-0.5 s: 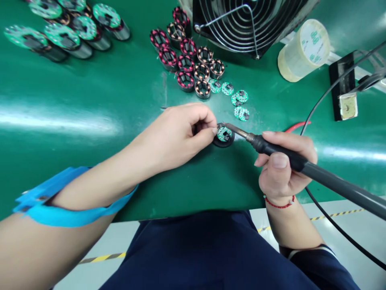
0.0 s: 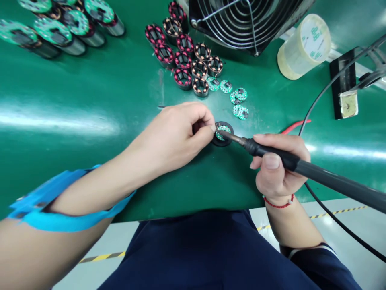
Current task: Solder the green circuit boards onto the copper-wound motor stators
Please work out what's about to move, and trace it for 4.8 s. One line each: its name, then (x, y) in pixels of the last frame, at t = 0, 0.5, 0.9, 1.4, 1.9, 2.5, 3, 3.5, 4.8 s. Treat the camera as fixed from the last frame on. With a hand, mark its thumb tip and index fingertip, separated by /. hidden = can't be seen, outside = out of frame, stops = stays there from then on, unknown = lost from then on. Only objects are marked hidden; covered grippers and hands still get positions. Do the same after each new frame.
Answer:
soldering iron: (296, 164) (258, 150) (240, 143) (242, 142) (262, 146) (261, 153) (244, 145) (261, 143) (253, 144)
copper-wound stator with green circuit board: (223, 133) (222, 133) (221, 132) (221, 133) (224, 134) (225, 146) (220, 134) (90, 40) (79, 33)
red-wound motor stator: (183, 77) (183, 77) (183, 77) (183, 77) (183, 77) (183, 77) (183, 77) (183, 77) (227, 144)
left hand: (210, 127)/(208, 134) (209, 127)/(208, 134) (209, 127)/(207, 133) (214, 143)/(222, 121) (220, 136)/(221, 131) (234, 131)/(236, 128) (228, 135)/(233, 130) (109, 47)/(102, 23) (222, 136)/(212, 143)

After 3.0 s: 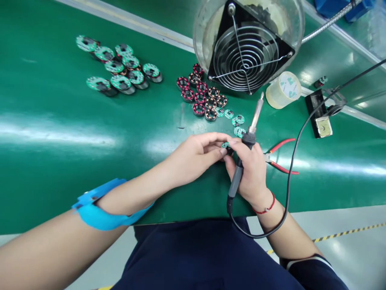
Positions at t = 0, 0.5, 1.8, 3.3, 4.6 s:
soldering iron: (242, 157) (255, 155) (249, 155) (263, 148) (240, 151)
copper-wound stator with green circuit board: (227, 148) (146, 90) stops
red-wound motor stator: (199, 109) (199, 109) (230, 156) (226, 148) (227, 151)
round green circuit board: (241, 132) (241, 132) (241, 132) (241, 132) (228, 148)
left hand: (230, 149)/(233, 146) (150, 90)/(146, 75) (225, 150)/(217, 155) (220, 157)/(230, 141) (222, 144)/(223, 148)
right hand: (226, 154)/(223, 140) (234, 155)/(240, 135) (225, 160)/(233, 139) (246, 146)/(251, 125) (226, 154)/(225, 132)

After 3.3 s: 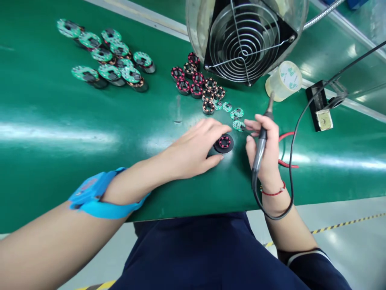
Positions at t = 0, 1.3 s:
soldering iron: (262, 141) (239, 144)
round green circuit board: (240, 126) (227, 142)
left hand: (219, 152)/(229, 135) (221, 138)/(221, 142)
right hand: (246, 140)/(250, 118) (225, 148)/(223, 125)

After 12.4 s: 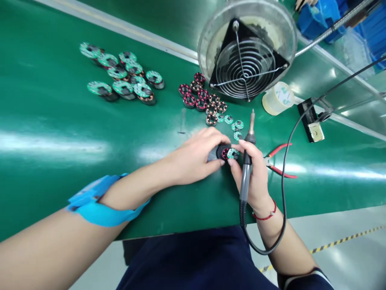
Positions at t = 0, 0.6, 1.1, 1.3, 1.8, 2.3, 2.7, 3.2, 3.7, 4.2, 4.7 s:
soldering iron: (247, 163) (257, 167) (251, 175) (242, 171) (252, 165) (261, 166) (258, 165) (260, 153) (259, 165) (263, 169) (247, 170)
red-wound motor stator: (226, 154) (231, 153) (233, 165) (230, 161) (195, 123) (141, 92) hidden hidden hidden hidden hidden
round green circuit board: (233, 155) (240, 156) (234, 163) (230, 159) (194, 121) (139, 88) hidden hidden hidden hidden hidden
red-wound motor stator: (185, 90) (185, 90) (185, 90) (185, 90) (185, 90) (185, 90) (185, 90) (185, 90) (185, 90) (180, 95) (233, 162)
left hand: (221, 159)/(230, 149) (228, 157)/(223, 153) (241, 159)/(241, 156) (241, 155)/(243, 160) (197, 126)/(205, 124) (144, 91)/(147, 87) (162, 105)/(164, 102) (168, 97)/(157, 86) (162, 92)/(171, 84) (180, 104)/(182, 99) (229, 170)/(222, 159)
right hand: (231, 159)/(235, 140) (238, 161)/(245, 150) (236, 170)/(235, 164) (233, 165)/(230, 155) (236, 163)/(242, 144) (245, 163)/(251, 147) (245, 162)/(249, 147) (246, 152)/(249, 142) (247, 160)/(249, 146) (251, 160)/(248, 150) (229, 172)/(227, 149)

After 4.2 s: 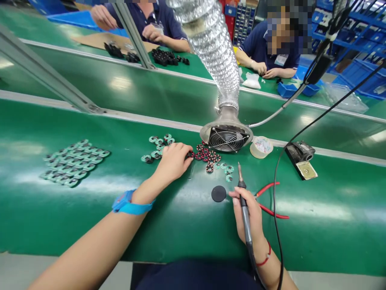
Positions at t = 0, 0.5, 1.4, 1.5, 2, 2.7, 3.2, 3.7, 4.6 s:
soldering iron: (244, 207) (227, 207) (229, 208) (227, 207) (222, 210) (229, 196) (247, 192) (246, 192) (242, 193)
red-wound motor stator: (191, 155) (212, 201) (206, 204) (210, 204) (214, 207) (217, 195) stops
left hand: (191, 158)/(193, 155) (215, 207)/(212, 198) (215, 203)/(207, 203) (217, 204)/(209, 204) (212, 199)/(206, 211) (205, 179)/(203, 183) (222, 172)/(223, 176) (211, 168)/(212, 168) (215, 174)/(219, 172)
right hand: (235, 199)/(231, 190) (216, 209)/(210, 191) (207, 215)/(219, 194) (209, 213)/(216, 195) (212, 210)/(208, 195) (217, 200)/(217, 183) (237, 189)/(237, 177) (235, 192)/(233, 178) (234, 191)/(230, 180)

